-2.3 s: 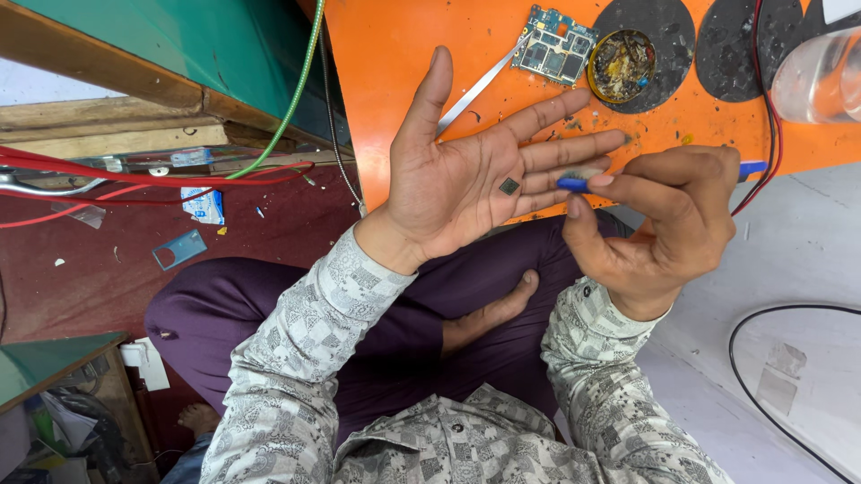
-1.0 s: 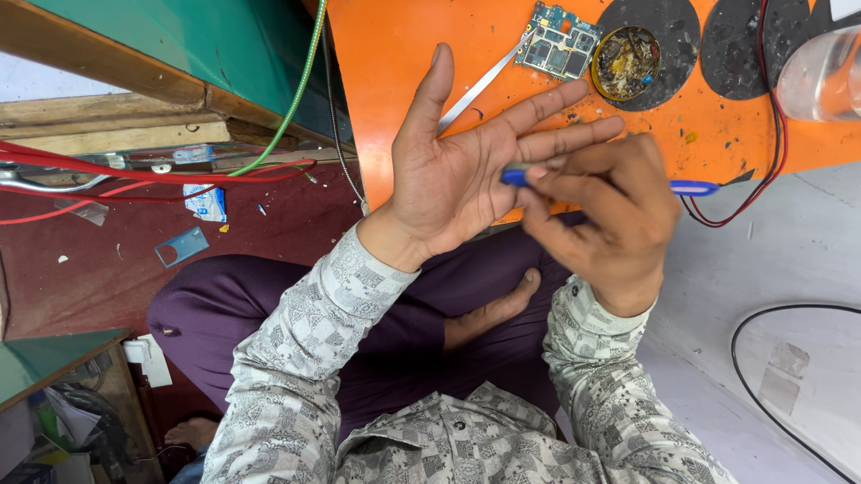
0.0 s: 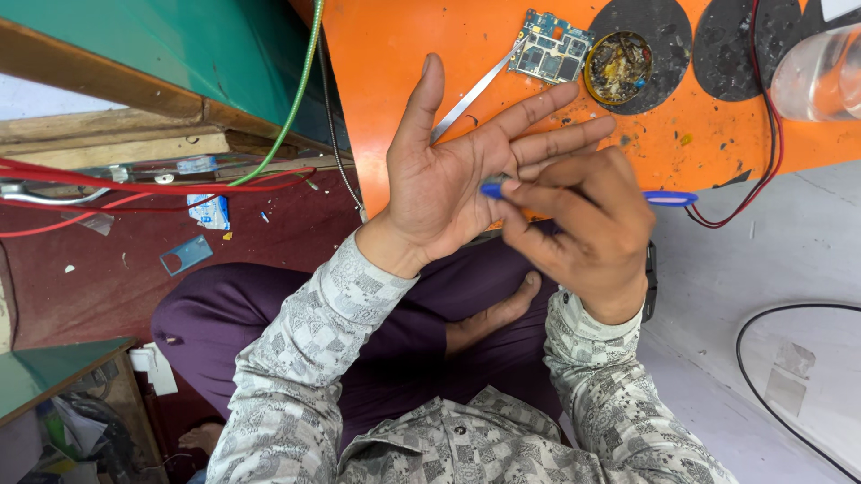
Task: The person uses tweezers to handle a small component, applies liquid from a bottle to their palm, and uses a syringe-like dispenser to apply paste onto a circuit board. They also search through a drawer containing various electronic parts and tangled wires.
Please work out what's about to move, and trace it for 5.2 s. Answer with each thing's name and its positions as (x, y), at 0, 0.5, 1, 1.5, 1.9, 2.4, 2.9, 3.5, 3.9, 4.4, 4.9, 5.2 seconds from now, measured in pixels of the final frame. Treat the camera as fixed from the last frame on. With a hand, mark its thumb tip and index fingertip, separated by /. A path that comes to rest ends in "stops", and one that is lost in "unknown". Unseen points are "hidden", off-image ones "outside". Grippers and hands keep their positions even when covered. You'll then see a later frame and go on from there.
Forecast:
blue toothbrush: (589, 194) (583, 201) (599, 189) (578, 195) (596, 192) (578, 198) (609, 195) (593, 193) (603, 212) (590, 207) (628, 193) (615, 241)
left hand: (423, 62)/(579, 92) (418, 63)/(576, 87) (420, 63)/(577, 86) (412, 60)/(570, 78) (404, 60)/(568, 77) (403, 64)/(566, 77) (389, 65)/(556, 66) (394, 60)/(560, 63) (400, 63)/(559, 64) (396, 63)/(556, 61) (394, 56)/(565, 56) (394, 66)/(566, 66)
right hand: (502, 204)/(516, 190) (509, 208)/(520, 189) (513, 196)/(525, 183) (499, 200)/(509, 185) (510, 196)/(521, 181) (502, 204)/(518, 194) (521, 215)/(538, 215) (517, 196)/(531, 186) (531, 205)/(544, 187) (556, 196)/(579, 183) (589, 187)/(626, 168) (537, 203)/(580, 184)

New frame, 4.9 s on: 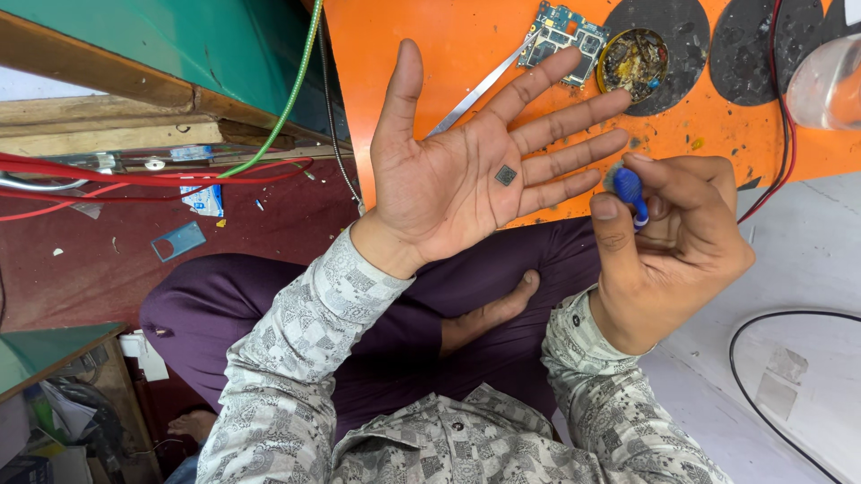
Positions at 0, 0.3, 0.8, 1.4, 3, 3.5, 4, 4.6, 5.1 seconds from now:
small black square chip: (506, 175) (509, 180) (527, 170) (553, 157) (553, 157) (553, 157) (553, 157) hidden hidden
blue toothbrush: (635, 199) (618, 248) (594, 221) (667, 226) hidden hidden hidden hidden hidden
clear plastic bottle: (827, 85) (827, 85) (827, 85) (827, 85) outside hidden hidden hidden hidden
wooden drawer with metal handle: hidden hidden hidden hidden (563, 231) (563, 231) (563, 231) (583, 175) (577, 166)
orange work board: (615, 116) (615, 116) (615, 116) (615, 116) (615, 116) (615, 116) (579, 107) (473, 74) (479, 90)
left hand: (397, 46)/(576, 53) (396, 57)/(576, 64) (384, 79)/(541, 55) (328, 112)/(444, 96) (434, 233)/(430, 204) (433, 226)/(426, 195) (420, 190)/(414, 160) (411, 117)/(396, 76) (381, 121)/(333, 63)
right hand: (595, 192)/(633, 173) (540, 206)/(585, 187) (551, 169)/(562, 163) (621, 166)/(655, 153) outside unknown

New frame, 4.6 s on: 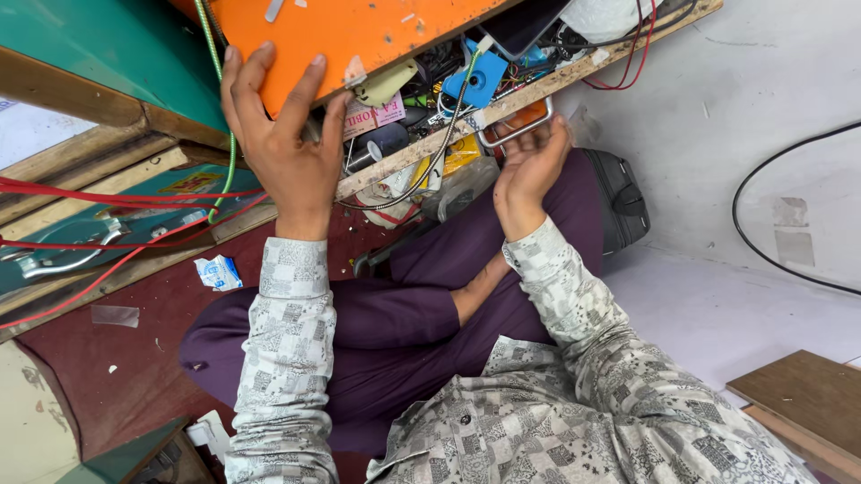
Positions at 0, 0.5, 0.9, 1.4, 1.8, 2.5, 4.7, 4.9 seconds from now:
wooden drawer with metal handle: (498, 83) (496, 83) (494, 86) (511, 86) (514, 117) (512, 109) stops
metal-sheathed charging cable: (404, 196) (404, 196) (404, 196) (404, 196) (404, 196) (404, 196) (391, 167) (379, 204)
left hand: (347, 98)/(319, 65) (324, 109)/(263, 67) (343, 162)/(241, 125) (345, 187)/(264, 142) (370, 238)/(291, 190) (449, 263)/(429, 201) (362, 203)/(361, 195) (360, 214)/(369, 197)
right hand: (572, 105)/(553, 96) (575, 87)/(535, 120) (578, 96)/(544, 123) (580, 124)/(567, 155) (581, 177)/(554, 178) (545, 205)/(566, 208) unknown

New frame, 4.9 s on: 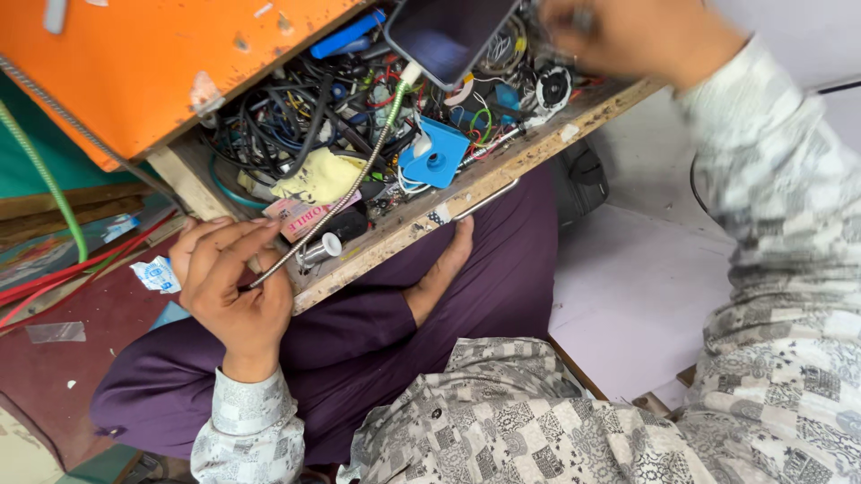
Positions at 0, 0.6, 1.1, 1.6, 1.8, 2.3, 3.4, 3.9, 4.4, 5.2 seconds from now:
black smartphone: (451, 30) (459, 21) (494, 107) (507, 120) (507, 120) (521, 124) (511, 96) stops
metal-sheathed charging cable: (258, 280) (245, 281) (215, 309) (225, 308) (222, 308) (231, 307) (262, 288) (267, 293) (269, 291) (319, 299)
orange work board: (161, 51) (161, 51) (161, 51) (161, 51) (161, 51) (161, 51) (253, 31) (151, 76) (196, 6) (196, 6)
left hand: (270, 247)/(274, 228) (259, 255)/(272, 245) (230, 278)/(242, 270) (243, 273)/(258, 264) (243, 268)/(258, 260) (254, 270)/(267, 259) (177, 144)/(153, 166) (134, 107)/(114, 129) (140, 138)/(126, 139) (376, 211)/(333, 146)

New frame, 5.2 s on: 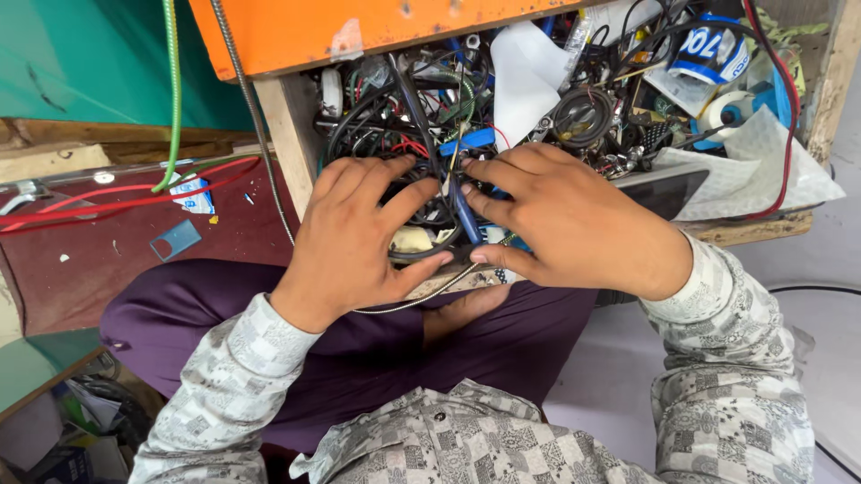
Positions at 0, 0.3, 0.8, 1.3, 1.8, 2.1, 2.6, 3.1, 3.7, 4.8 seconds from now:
flux paste syringe: hidden hidden hidden hidden hidden hidden hidden hidden (667, 149) (598, 205)
tangle of black wires: (404, 141) (405, 141) (408, 144) (403, 168) (403, 168) (403, 168) (403, 168) (403, 168) (403, 168) hidden
orange work board: (404, 20) (404, 20) (404, 20) (404, 20) (404, 20) (404, 20) (404, 20) outside outside (559, 82)
left hand: (446, 254)/(433, 179) (404, 259)/(427, 198) (422, 231)/(425, 166) (403, 214)/(382, 171) (407, 209)/(396, 182) (408, 210)/(398, 183) (409, 210)/(398, 183) (370, 37)/(403, 29) (393, 19)/(424, 38) (413, 166)/(436, 147)
right hand: (480, 260)/(473, 197) (498, 245)/(471, 198) (510, 125)/(506, 72) (600, 10)/(605, 9) (567, 14)/outside (556, 39)/(588, 10) (560, 66)/(587, 37) (570, 82)/(583, 20) (653, 182)/(687, 122) (622, 157)/(599, 127)

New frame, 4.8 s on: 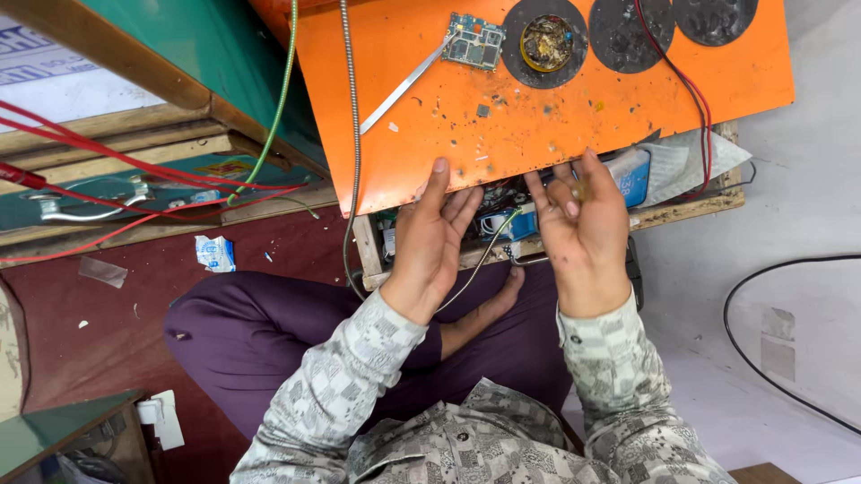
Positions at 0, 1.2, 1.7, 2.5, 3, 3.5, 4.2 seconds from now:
wooden drawer with metal handle: (538, 215) (538, 215) (562, 223) (563, 222) (577, 211) hidden hidden
flux paste syringe: (581, 192) (718, 291) (656, 283) (636, 272) (634, 236) (643, 134) (558, 159)
orange work board: (538, 81) (512, 75) (519, 95) (537, 109) stops
left hand: (437, 165)/(451, 158) (452, 201)/(468, 160) (451, 181)/(464, 150) (451, 208)/(464, 181) (467, 222)/(474, 194) (484, 163)/(485, 131) (508, 192)/(506, 145)
right hand: (592, 151)/(572, 135) (693, 261)/(772, 255) (637, 265)/(658, 261) (622, 255)/(640, 251) (625, 220)/(641, 209) (637, 135)/(678, 97) (514, 177)/(591, 153)

